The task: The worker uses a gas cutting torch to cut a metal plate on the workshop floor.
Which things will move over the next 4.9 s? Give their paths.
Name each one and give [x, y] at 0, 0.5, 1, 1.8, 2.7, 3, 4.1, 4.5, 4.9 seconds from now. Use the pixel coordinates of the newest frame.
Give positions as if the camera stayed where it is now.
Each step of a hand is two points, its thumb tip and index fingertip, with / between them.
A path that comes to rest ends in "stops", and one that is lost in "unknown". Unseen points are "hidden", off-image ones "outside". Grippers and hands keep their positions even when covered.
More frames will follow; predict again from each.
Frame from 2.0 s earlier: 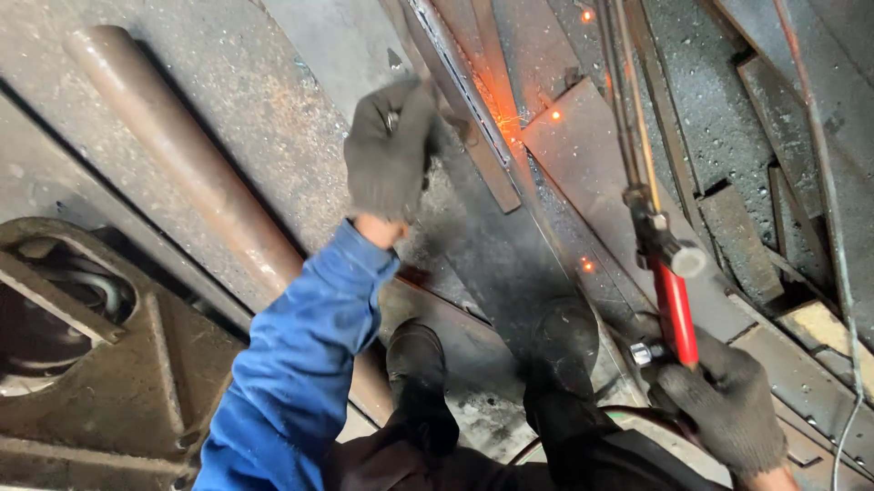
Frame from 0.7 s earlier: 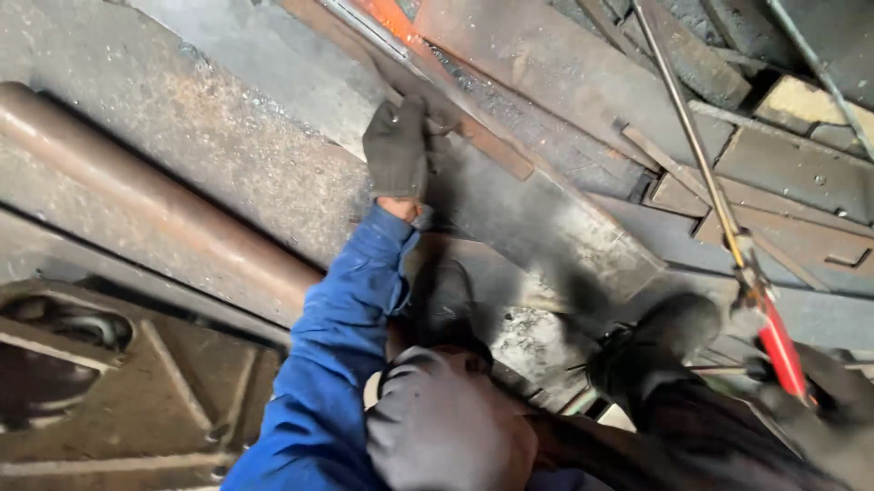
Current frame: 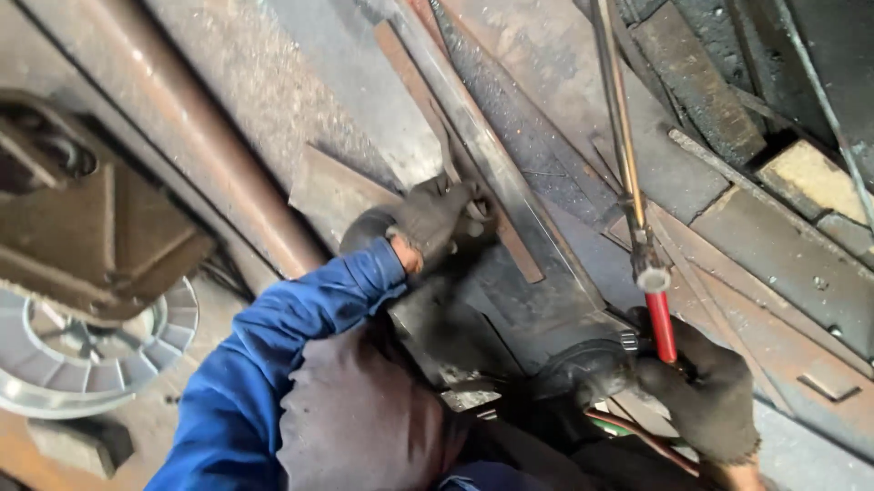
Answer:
gas cutting torch with red handle: [647, 259] [647, 205] [715, 279] [634, 287] [604, 286] [594, 285] [550, 254] stops
rusty flat guide bar with handle: [457, 153] [461, 164] [493, 156] [449, 168] [460, 183] [458, 185] [460, 189] stops
left hand: [467, 184]/[471, 197] [465, 203]/[477, 196] [511, 184]/[504, 185] [448, 171]/[455, 188] [442, 157]/[445, 175] [441, 161]/[446, 177] [447, 168]/[452, 185] stops
right hand: [644, 373]/[645, 335] [649, 376]/[634, 337] [682, 316]/[666, 284] [641, 401]/[643, 353] [614, 400]/[621, 354] [610, 399]/[618, 355] [580, 367]/[587, 327] stops

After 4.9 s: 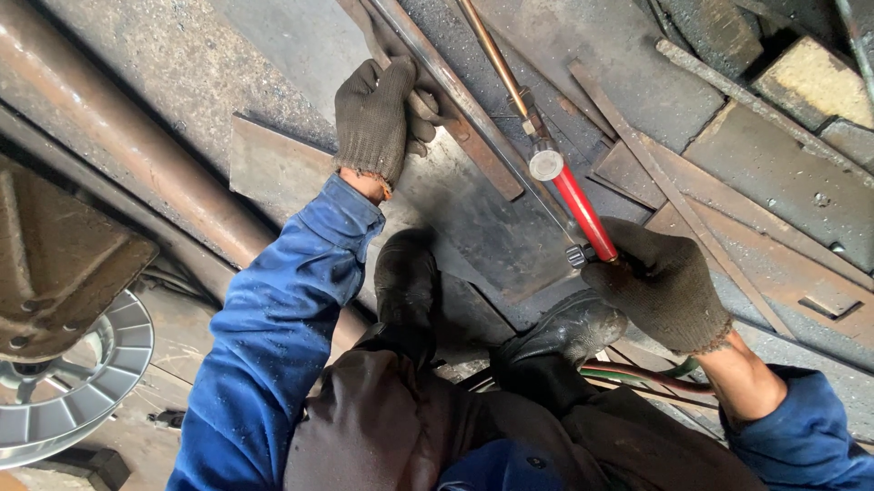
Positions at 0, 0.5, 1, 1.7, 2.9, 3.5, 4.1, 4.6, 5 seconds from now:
gas cutting torch with red handle: [541, 150] [535, 142] [483, 120] [475, 108] [485, 107] [489, 116] [482, 120] [487, 120] [492, 119]
rusty flat guide bar with handle: [426, 86] [419, 86] [410, 91] [376, 62] stops
left hand: [406, 63]/[416, 84] [398, 63]/[408, 86] [406, 68]/[416, 99] [439, 94]/[410, 53] [487, 122]/[458, 54] [515, 156]/[490, 86] [512, 149]/[487, 90] [506, 138]/[496, 90] [507, 135]/[500, 87]
right hand: [589, 274]/[590, 229] [585, 270]/[588, 224] [545, 241]/[545, 209] [534, 227]/[530, 199] [545, 227]/[536, 203] stops

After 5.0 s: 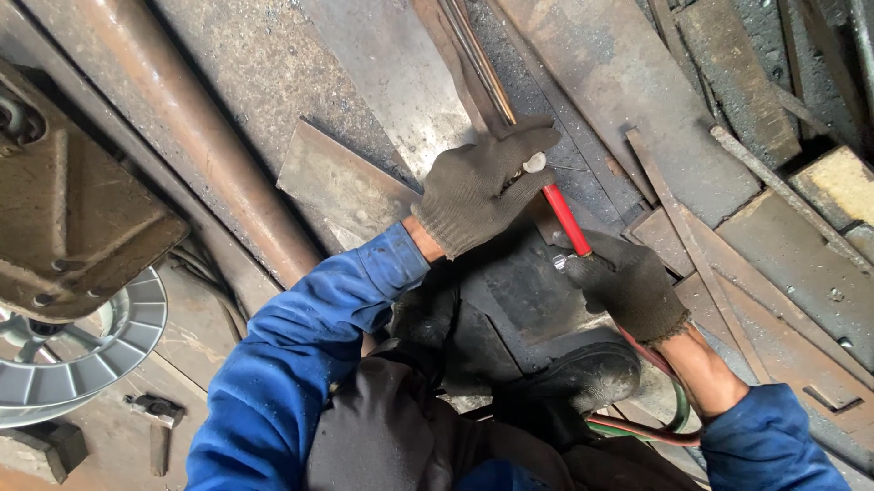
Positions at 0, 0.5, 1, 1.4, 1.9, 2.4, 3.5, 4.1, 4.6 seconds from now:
gas cutting torch with red handle: [533, 161] [534, 161] [535, 161] [536, 162] [536, 164] [537, 168] [537, 173] [538, 179] [537, 183]
left hand: [549, 179]/[551, 136] [549, 180]/[552, 136] [551, 180]/[555, 136] [555, 181]/[552, 139] [557, 186]/[548, 145] [560, 190]/[543, 150] [564, 197]/[541, 157] [564, 204]/[543, 164] [565, 205]/[541, 170]
right hand: [567, 269]/[560, 249] [569, 270]/[564, 251] [569, 270]/[565, 250] [571, 273]/[566, 251] [575, 276]/[568, 251] [575, 280]/[569, 253] [577, 282]/[566, 261] [580, 288]/[570, 265] [577, 294]/[566, 270]

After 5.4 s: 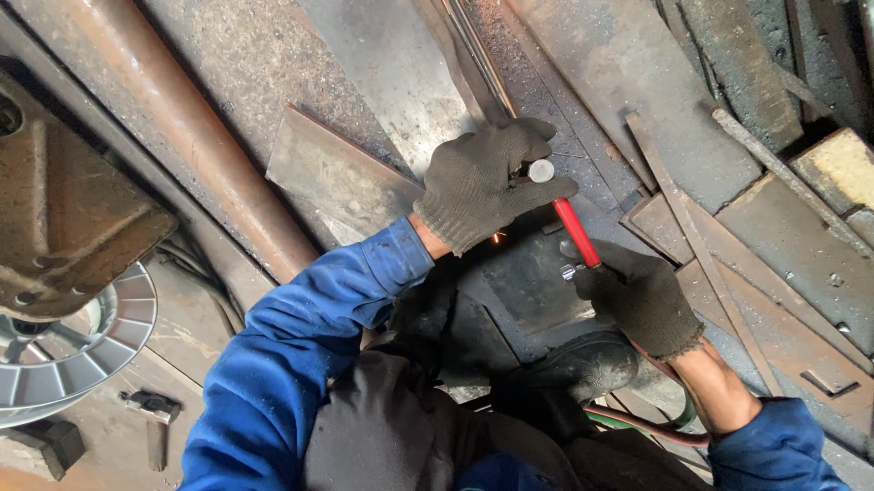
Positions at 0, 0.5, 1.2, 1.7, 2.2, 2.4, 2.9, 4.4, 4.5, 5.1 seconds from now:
gas cutting torch with red handle: [539, 169] [540, 171] [544, 177] [547, 181] [548, 184] [548, 184] [548, 187] [552, 198] stops
left hand: [570, 192]/[541, 155] [571, 191]/[540, 154] [576, 198]/[544, 164] [577, 204]/[551, 160] [578, 205]/[549, 167] [578, 206]/[554, 159] [577, 210]/[550, 167] [576, 216]/[546, 190] [576, 216]/[546, 192] [580, 222]/[553, 184]
right hand: [582, 281]/[569, 257] [585, 287]/[577, 258] [591, 290]/[585, 260] [592, 297]/[592, 261] [595, 298]/[593, 266] [595, 300]/[589, 268] [595, 304]/[592, 270] [594, 311]/[594, 277] [594, 312]/[593, 277] [599, 317]/[598, 282]

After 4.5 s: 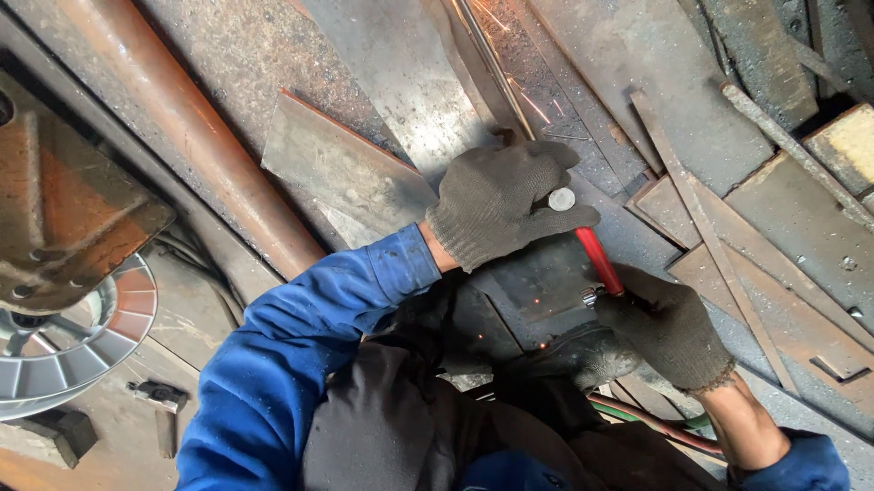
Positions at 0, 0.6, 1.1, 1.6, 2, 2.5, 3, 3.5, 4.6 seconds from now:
gas cutting torch with red handle: [560, 198] [564, 199] [565, 203] [565, 206] [567, 208] [568, 210] [569, 213] [568, 213] [563, 205]
left hand: [591, 220]/[558, 193] [595, 225]/[566, 185] [592, 230]/[564, 194] [595, 232]/[563, 196] [595, 236]/[557, 207] [597, 239]/[562, 206] [595, 242]/[553, 216] [596, 241]/[555, 215] [591, 233]/[564, 198]
right hand: [601, 310]/[599, 275] [605, 314]/[603, 279] [603, 317]/[601, 283] [607, 319]/[604, 286] [609, 320]/[608, 287] [607, 322]/[609, 284] [606, 321]/[611, 289] [613, 326]/[612, 288] [610, 318]/[608, 284]

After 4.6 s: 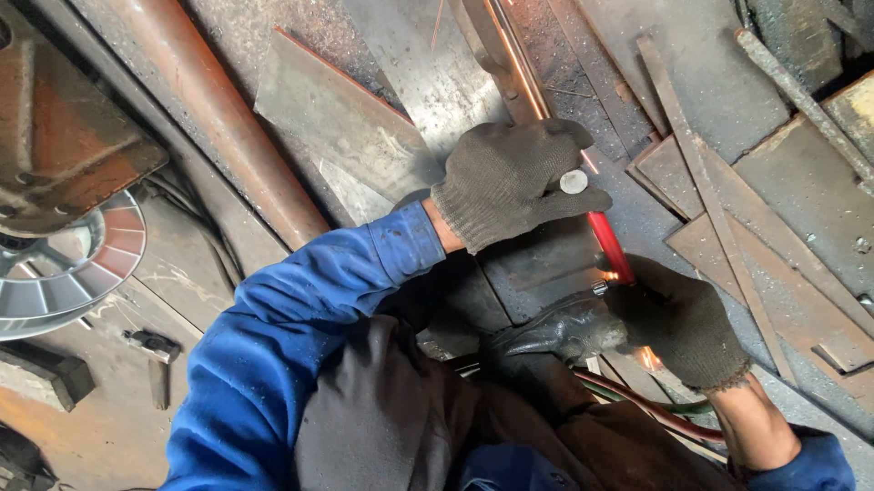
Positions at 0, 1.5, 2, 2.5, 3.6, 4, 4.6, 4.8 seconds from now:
gas cutting torch with red handle: [572, 180] [581, 185] [584, 186] [586, 188] [582, 196] stops
left hand: [602, 206]/[575, 169] [612, 215]/[580, 167] [615, 221]/[586, 164] [615, 223]/[584, 162] [612, 229]/[580, 178] stops
right hand: [613, 301]/[613, 266] [621, 303]/[619, 269] [625, 307]/[622, 274] [625, 308]/[623, 273] [619, 313]/[615, 279] [617, 314]/[610, 282] [620, 320]/[619, 285] [621, 321]/[621, 288]

